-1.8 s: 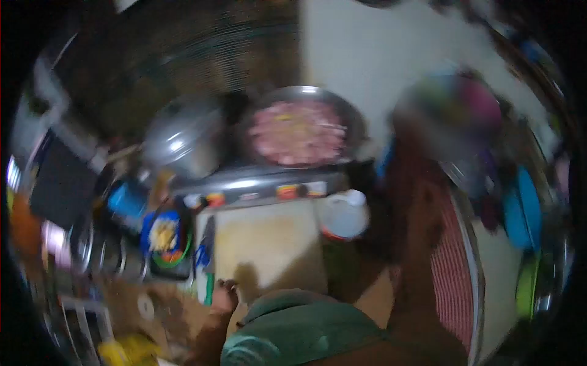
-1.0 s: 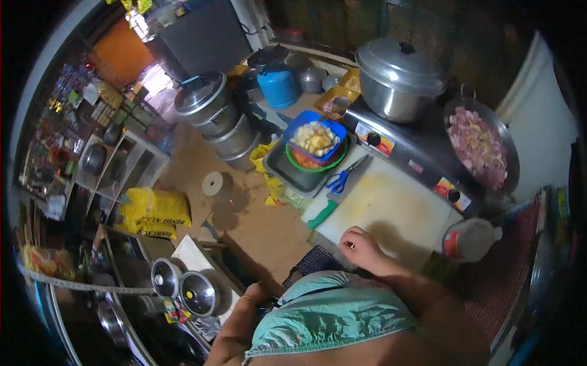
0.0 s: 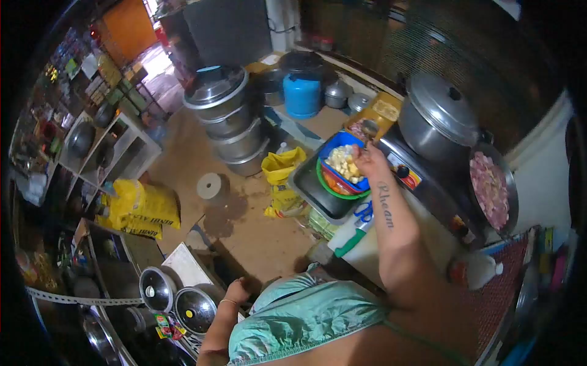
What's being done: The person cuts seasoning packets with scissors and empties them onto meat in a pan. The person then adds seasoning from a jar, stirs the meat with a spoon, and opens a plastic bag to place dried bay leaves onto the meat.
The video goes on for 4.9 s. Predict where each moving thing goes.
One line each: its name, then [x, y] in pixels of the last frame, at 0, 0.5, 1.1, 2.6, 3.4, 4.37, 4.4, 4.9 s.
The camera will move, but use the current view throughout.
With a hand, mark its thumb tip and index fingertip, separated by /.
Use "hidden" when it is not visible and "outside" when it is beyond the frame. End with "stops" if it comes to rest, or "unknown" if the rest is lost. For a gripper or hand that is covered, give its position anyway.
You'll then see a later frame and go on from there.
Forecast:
long metal spoon: [368, 136] [337, 124] [244, 64] [264, 56] [260, 31] [446, 122] [454, 128] [514, 171]
left hand: [250, 290]/[249, 282] [217, 222]/[218, 218] [249, 90]/[250, 94] [264, 57]/[266, 60] [248, 37]/[248, 38] [407, 114]/[412, 117] [418, 122]/[422, 124] [493, 184]/[499, 175]
right hand: [369, 140]/[360, 141] [331, 164]/[327, 163] [252, 128]/[256, 125] [274, 225]/[280, 223] [285, 221]/[285, 228] [306, 304]/[303, 307] [308, 305]/[304, 308] [367, 329]/[364, 328]

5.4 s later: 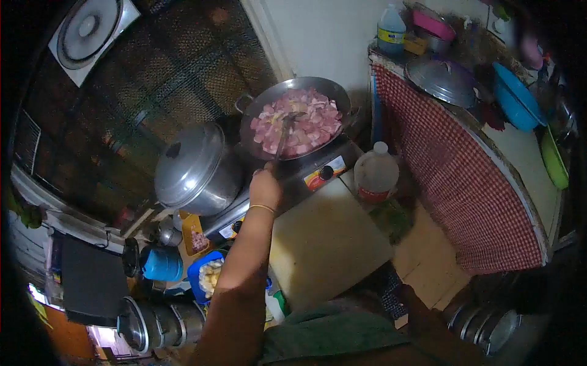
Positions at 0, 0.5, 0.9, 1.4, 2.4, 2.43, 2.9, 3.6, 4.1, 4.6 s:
long metal spoon: [283, 138] [274, 143] [276, 158] hidden hidden hidden hidden hidden hidden hidden
glass seasoning jar with red label: [140, 249] [140, 249] [140, 249] [140, 249] [140, 249] [140, 249] [140, 249] [135, 250] [112, 255] [122, 334]
left hand: [273, 178]/[272, 163] [258, 180]/[262, 170] [260, 222]/[256, 204] outside outside outside [152, 365]/outside [157, 345]/[160, 347] outside outside/[137, 361]
right hand: [397, 296]/[398, 296] [397, 294]/[397, 296] [389, 291]/[389, 290] [320, 322]/[322, 318] [128, 311]/[130, 309] [125, 304]/[127, 302] [129, 257]/[132, 252] [133, 251]/[134, 246] [111, 252]/[112, 249] [120, 336]/[119, 326]

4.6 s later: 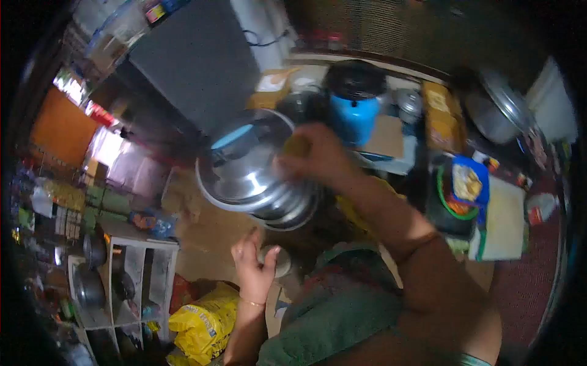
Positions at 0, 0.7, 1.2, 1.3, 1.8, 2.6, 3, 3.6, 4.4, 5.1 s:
glass seasoning jar with red label: [293, 158] [474, 279] [536, 254] [537, 248] [565, 185] [557, 132] [562, 176] [522, 282] [384, 354] [280, 302]
gold jar lid: [296, 146] [495, 280] [542, 251] [536, 258] [542, 246] [538, 246] [551, 226] [535, 278] [399, 354] [296, 296]
left hand: [277, 251]/[256, 232] [473, 286]/[483, 260] [535, 268]/[550, 241] [537, 260]/[551, 235] [562, 195]/[570, 178] [558, 139]/[556, 125] [567, 186]/[563, 175] [524, 286]/[527, 271] [391, 354]/[376, 358] [298, 313]/[272, 302]
right hand: [285, 161]/[296, 141] [494, 284]/[495, 275] [536, 260]/[545, 244] [531, 267]/[538, 251] [539, 253]/[543, 239] [538, 249]/[536, 242] [552, 231]/[550, 221] [535, 282]/[536, 274] [391, 354]/[403, 350] [290, 290]/[309, 292]

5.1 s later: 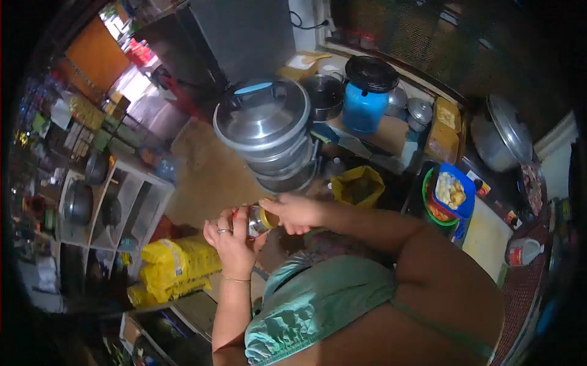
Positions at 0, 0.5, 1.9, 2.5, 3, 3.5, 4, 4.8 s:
glass seasoning jar with red label: [251, 221] [251, 92] hidden hidden hidden hidden hidden hidden
gold jar lid: [267, 218] [262, 90] hidden hidden hidden hidden hidden hidden
translucent sliding cabinet door: hidden hidden [206, 361] [206, 361] [206, 361] [206, 361] [179, 331] [181, 344]
left hand: [264, 233]/[245, 208] [255, 110]/[248, 82] [244, 281]/[245, 282] [255, 350]/[241, 359] outside [210, 352]/[216, 355] [263, 320]/[270, 323] [302, 278]/[305, 276]
right hand: [263, 207]/[279, 221] [264, 94]/[261, 81] [226, 81]/[227, 79] outside [220, 348]/[220, 352] [182, 354]/[181, 355] [148, 314]/[149, 314] [183, 347]/[186, 352]

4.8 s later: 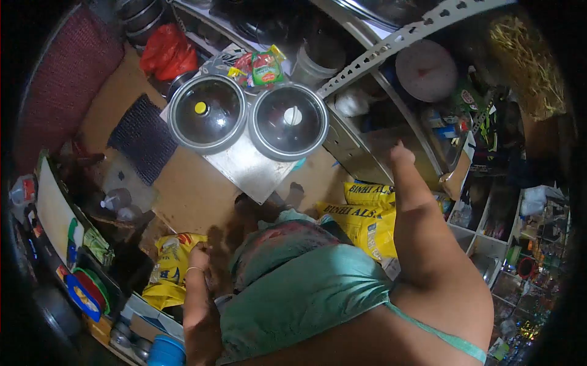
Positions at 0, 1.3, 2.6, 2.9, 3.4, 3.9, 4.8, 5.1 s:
translucent sliding cabinet door: [396, 151] [395, 146] [373, 116] stops
left hand: [211, 249]/[209, 249] [236, 231]/[229, 228] [263, 219]/[261, 216] [277, 230]/[274, 228] [291, 228]/[287, 223] [290, 227]/[288, 226] [283, 213]/[279, 207] [260, 209]/[260, 201]
right hand: [394, 155]/[394, 140] [411, 154]/[413, 150] [393, 143]/[406, 138] [404, 158]/[411, 158] [420, 150]/[425, 150] [427, 155]/[431, 156] [420, 189]/[419, 185] [417, 152]/[427, 149]

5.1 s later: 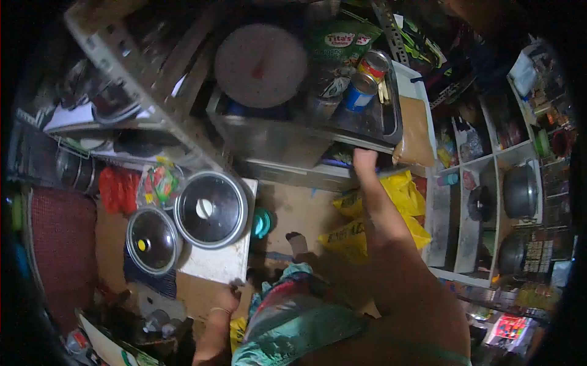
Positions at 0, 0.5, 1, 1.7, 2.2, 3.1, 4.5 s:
clear plastic bag of bay leaves: hidden hidden hidden [332, 336] outside outside outside
left hand: [239, 293]/[237, 286] [259, 281]/[255, 279] [269, 260]/[264, 257] [302, 357]/[327, 292] outside outside outside
right hand: [355, 141]/[364, 128] [375, 143]/[383, 138] [372, 159]/[379, 154] [362, 357]/[380, 334] outside outside outside

